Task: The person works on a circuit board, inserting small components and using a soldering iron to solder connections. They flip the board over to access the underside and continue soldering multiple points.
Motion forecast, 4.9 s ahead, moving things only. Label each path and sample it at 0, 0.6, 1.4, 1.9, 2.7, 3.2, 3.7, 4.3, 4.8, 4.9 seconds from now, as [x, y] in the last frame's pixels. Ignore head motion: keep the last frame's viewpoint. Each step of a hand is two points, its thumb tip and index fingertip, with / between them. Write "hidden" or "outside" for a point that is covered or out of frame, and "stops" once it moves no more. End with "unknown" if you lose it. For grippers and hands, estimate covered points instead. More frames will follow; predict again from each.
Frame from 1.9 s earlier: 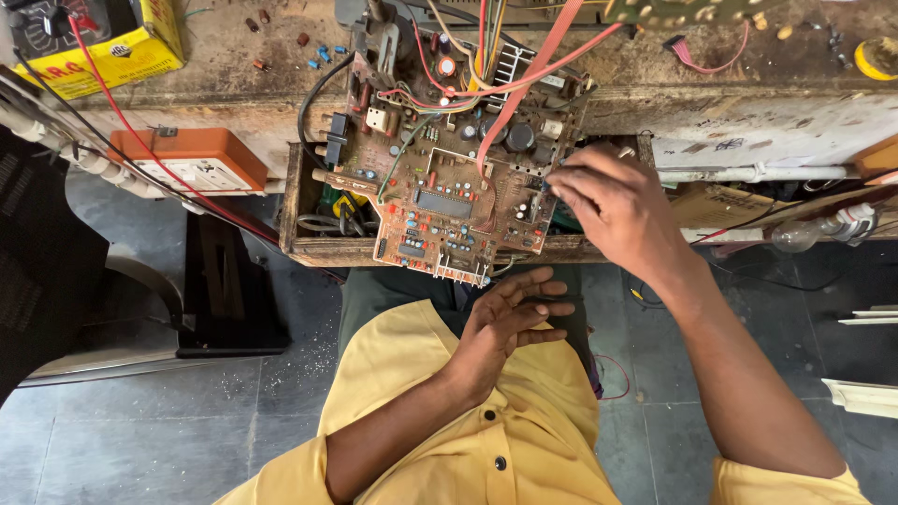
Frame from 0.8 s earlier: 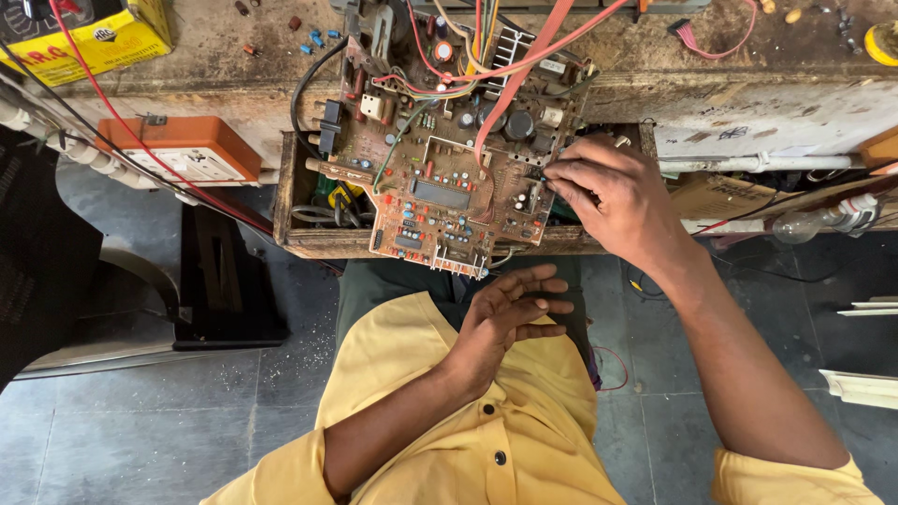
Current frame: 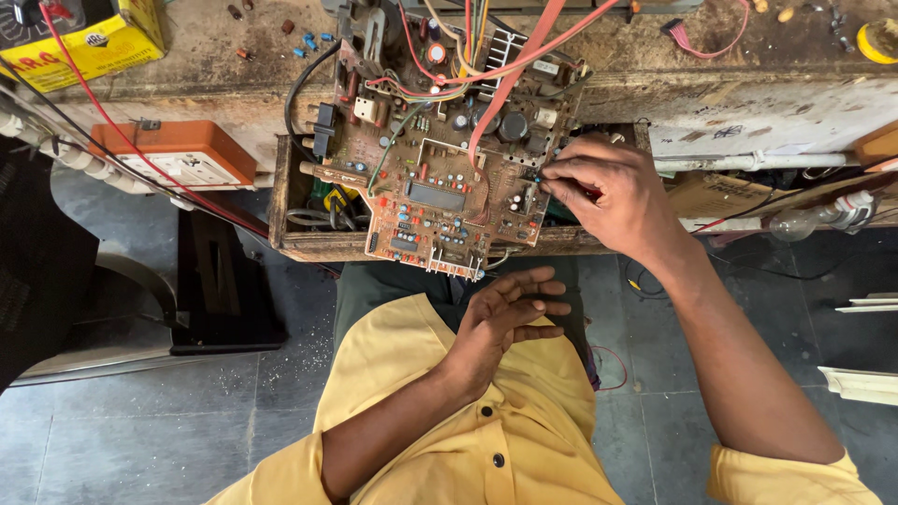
small blue capacitor: hidden hidden hidden hidden hidden [515, 255] [525, 278] [534, 273] [543, 289] [545, 292]
left hand: [538, 305]/[550, 273] [535, 306]/[549, 274] [521, 308]/[535, 280] [448, 265]/[443, 263] outside [509, 257]/[518, 244] [516, 279]/[524, 274] [521, 280]/[528, 265] [532, 298]/[546, 278] [531, 297]/[545, 276]
right hand: [547, 188]/[548, 171] [548, 193]/[549, 173] [856, 70]/[867, 51] unknown

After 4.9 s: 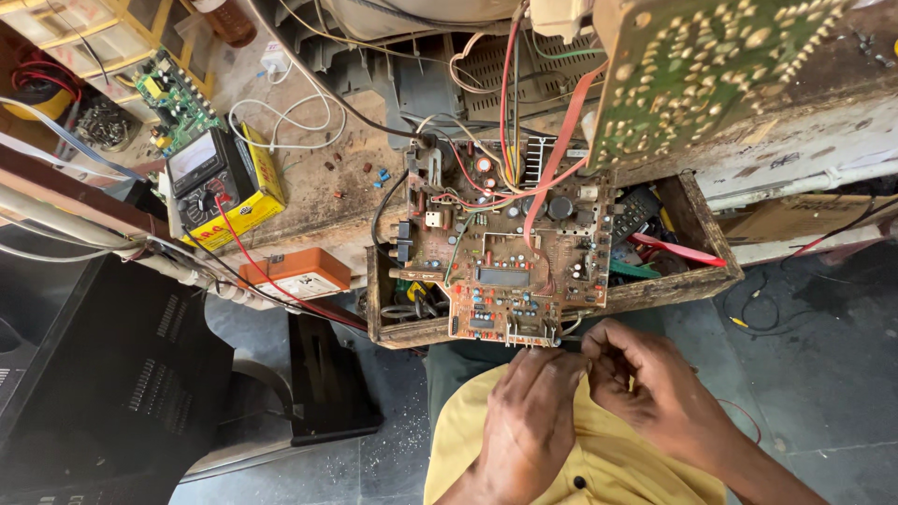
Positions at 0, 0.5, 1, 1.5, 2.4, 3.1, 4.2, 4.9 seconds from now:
small blue capacitor: [585, 371] [597, 385] outside outside hidden [597, 258] stops
left hand: [568, 379]/[575, 360] [591, 391]/[574, 361] [595, 412]/[585, 396] [604, 417]/[594, 403] [617, 410]/[616, 397] [554, 350]/[580, 343] [554, 354]/[584, 346] unknown
right hand: [589, 382]/[588, 366] [622, 400]/[609, 382] outside outside [881, 111]/[890, 96] [610, 264]/[604, 250] stops

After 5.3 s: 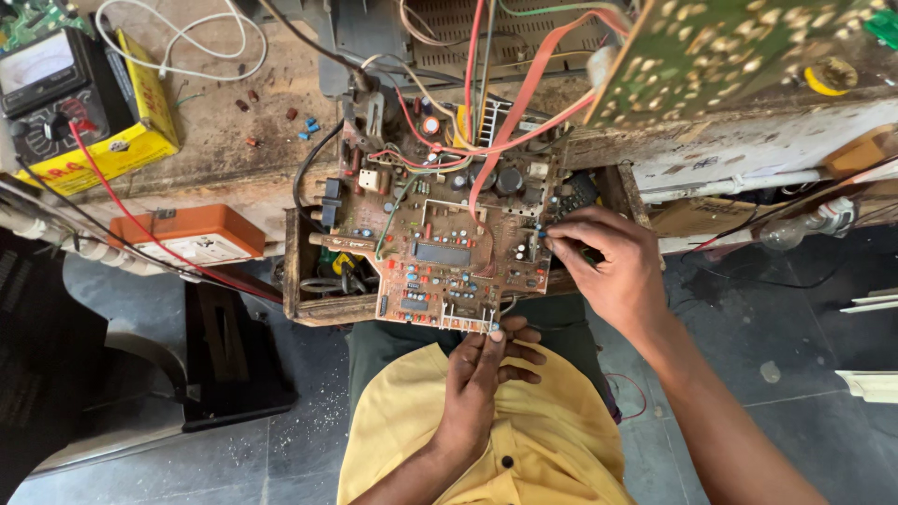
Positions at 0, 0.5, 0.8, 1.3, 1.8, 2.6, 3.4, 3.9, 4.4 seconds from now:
TV main circuit board: [446, 216] [446, 219] [447, 222] [447, 220] [445, 220] [444, 221] [469, 204] stops
small blue capacitor: [542, 233] [544, 235] [545, 237] [544, 235] [541, 235] [556, 220] stops
left hand: [495, 333]/[522, 324] [494, 336]/[519, 327] [497, 337]/[519, 327] [500, 340]/[520, 326] [504, 343]/[518, 324] [503, 353]/[515, 327] [512, 407]/[526, 392] [299, 115]/[300, 105] [351, 200]/[341, 195]
right hand: [553, 244]/[554, 230] [549, 248]/[555, 232] [549, 251]/[551, 237] [552, 256]/[548, 240] [568, 264]/[545, 246] [569, 258]/[551, 245] unknown

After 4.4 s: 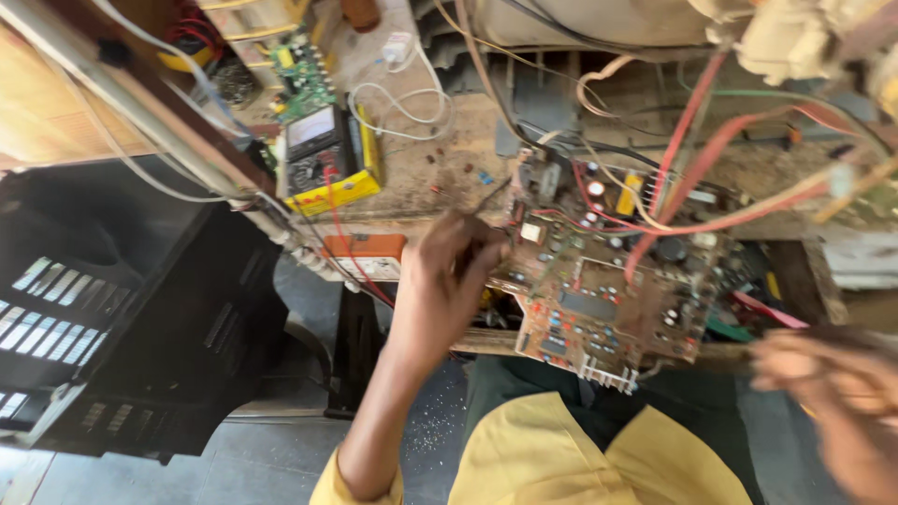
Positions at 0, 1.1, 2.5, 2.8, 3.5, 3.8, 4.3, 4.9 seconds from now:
small blue capacitor: hidden [668, 460] [673, 447] [817, 379] outside outside outside hidden
left hand: [497, 254]/[490, 249] [653, 461]/[673, 448] [656, 450]/[667, 446] [660, 442]/[671, 449] [629, 450]/[639, 446] [630, 452]/[635, 454] [638, 454]/[646, 457] [667, 449]/[673, 435]

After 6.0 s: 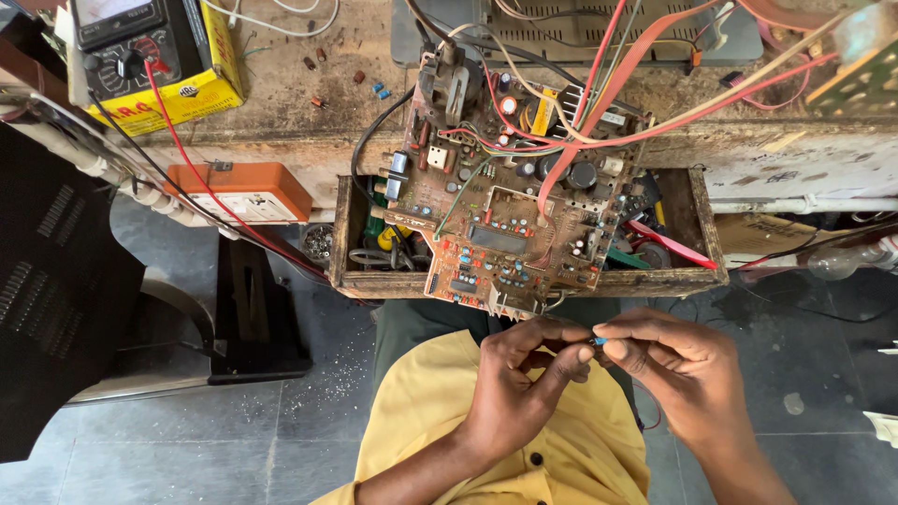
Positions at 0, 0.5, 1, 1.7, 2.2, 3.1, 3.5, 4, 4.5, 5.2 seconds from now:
TV main circuit board: [511, 199] [511, 199] [511, 199] [511, 199] [511, 199] [511, 199] [511, 199] [511, 199] [519, 209] [487, 211]
small blue capacitor: [599, 341] [602, 287] [599, 248] [596, 258] [600, 253] [606, 258] [602, 258] [597, 258] hidden hidden
left hand: [586, 351]/[588, 344] [568, 347]/[574, 345] [555, 345]/[563, 344] [549, 341]/[562, 341] [550, 347]/[562, 343] [558, 354]/[569, 346] [557, 352]/[568, 348] [555, 353]/[566, 348] [520, 338]/[526, 335] [481, 307]/[505, 288]
right hand: [614, 350]/[604, 331] [616, 295]/[614, 279] [607, 256]/[611, 248] [602, 258]/[608, 248] [602, 259]/[612, 252] [607, 267]/[619, 257] [604, 265]/[617, 257] [601, 268]/[612, 259] [606, 313]/[611, 292] [474, 372]/[463, 311]

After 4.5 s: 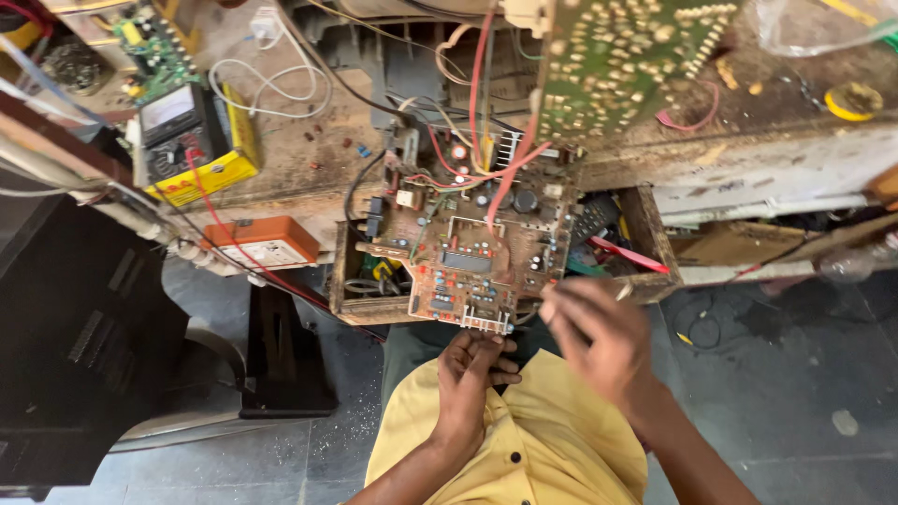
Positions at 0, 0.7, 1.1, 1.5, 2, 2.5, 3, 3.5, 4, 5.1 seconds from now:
TV main circuit board: [474, 229] [441, 218] [454, 182] [448, 278] [494, 247] [520, 206] [477, 229] [473, 221] [482, 227] [526, 256]
left hand: [494, 342]/[501, 340] [453, 312]/[472, 295] [431, 250]/[505, 206] [351, 315]/[392, 266] [331, 295]/[329, 237] [316, 277]/[317, 250] [434, 365]/[436, 334] [422, 350]/[435, 334] [425, 350]/[439, 331] [470, 352]/[477, 335]
right hand: [546, 307]/[546, 287] [417, 340]/[392, 285] [368, 260]/[351, 168] [565, 374]/[581, 277] [620, 349]/[624, 312] [614, 327]/[595, 305] [567, 336]/[564, 322] [559, 334]/[554, 313] [568, 337]/[561, 307] outside

